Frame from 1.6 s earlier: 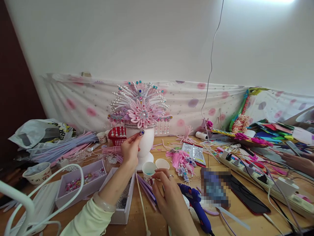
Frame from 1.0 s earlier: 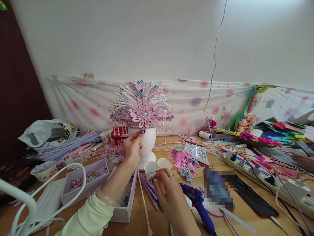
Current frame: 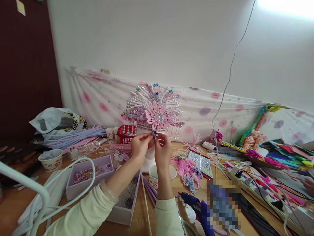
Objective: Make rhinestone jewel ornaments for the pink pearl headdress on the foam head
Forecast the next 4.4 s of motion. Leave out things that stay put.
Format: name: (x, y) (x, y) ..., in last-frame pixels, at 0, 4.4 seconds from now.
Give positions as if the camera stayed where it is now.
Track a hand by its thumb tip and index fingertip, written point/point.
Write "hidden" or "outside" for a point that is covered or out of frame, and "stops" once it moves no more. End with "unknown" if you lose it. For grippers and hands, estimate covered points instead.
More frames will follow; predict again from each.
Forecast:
left hand: (155, 134)/(152, 134) (157, 149)/(140, 127)
right hand: (156, 137)/(155, 135) outside

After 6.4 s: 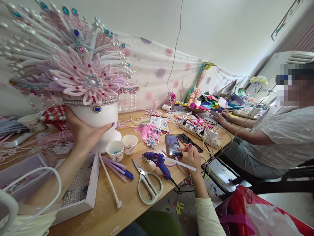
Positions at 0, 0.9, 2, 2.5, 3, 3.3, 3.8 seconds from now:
right hand: (190, 144)/(182, 152) (190, 148)/(183, 156) (185, 148)/(177, 148) stops

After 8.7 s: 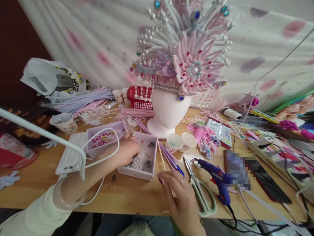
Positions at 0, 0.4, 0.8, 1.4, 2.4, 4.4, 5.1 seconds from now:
silver filigree jewel base: hidden (134, 138) (137, 137) (144, 154) (126, 139) hidden (115, 177)
silver filigree jewel base: (151, 146) (151, 146) (151, 146) (151, 146) (151, 146) hidden (160, 190)
silver filigree jewel base: (131, 160) (131, 160) (131, 160) hidden (128, 161) hidden (134, 181)
silver filigree jewel base: (148, 164) (148, 164) (148, 164) (148, 164) (127, 142) hidden (111, 180)
left hand: (131, 159)/(135, 161) (134, 135)/(140, 137) (136, 135)/(142, 132) (141, 151)/(146, 153) (125, 140)/(130, 138) (135, 176)/(138, 181) (116, 182)/(119, 175)
right hand: (166, 179)/(159, 179) (160, 170)/(155, 169) (160, 162)/(156, 163) (168, 160)/(165, 158) (136, 163)/(133, 163) (150, 184)/(146, 175) (167, 195)/(164, 188)

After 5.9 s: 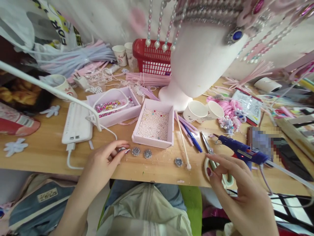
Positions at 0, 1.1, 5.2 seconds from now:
silver filigree jewel base: (121, 149) (120, 142) (120, 142)
left hand: (125, 149)/(128, 145) (104, 157)/(113, 168) unknown
right hand: (211, 170)/(206, 156) (165, 163)/(158, 159) (177, 173)/(173, 177)

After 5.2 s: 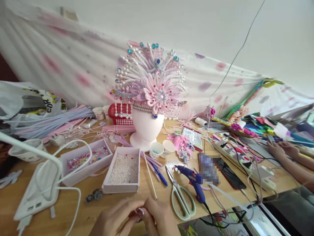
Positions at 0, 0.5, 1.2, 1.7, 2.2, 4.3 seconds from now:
blue oval rhinestone: hidden (141, 213) (107, 201) (124, 202) (124, 200) hidden
right hand: (139, 210)/(141, 219) (142, 209)/(143, 221) (161, 206)/(163, 224) (159, 216)/(155, 218) (157, 214)/(153, 218) unknown

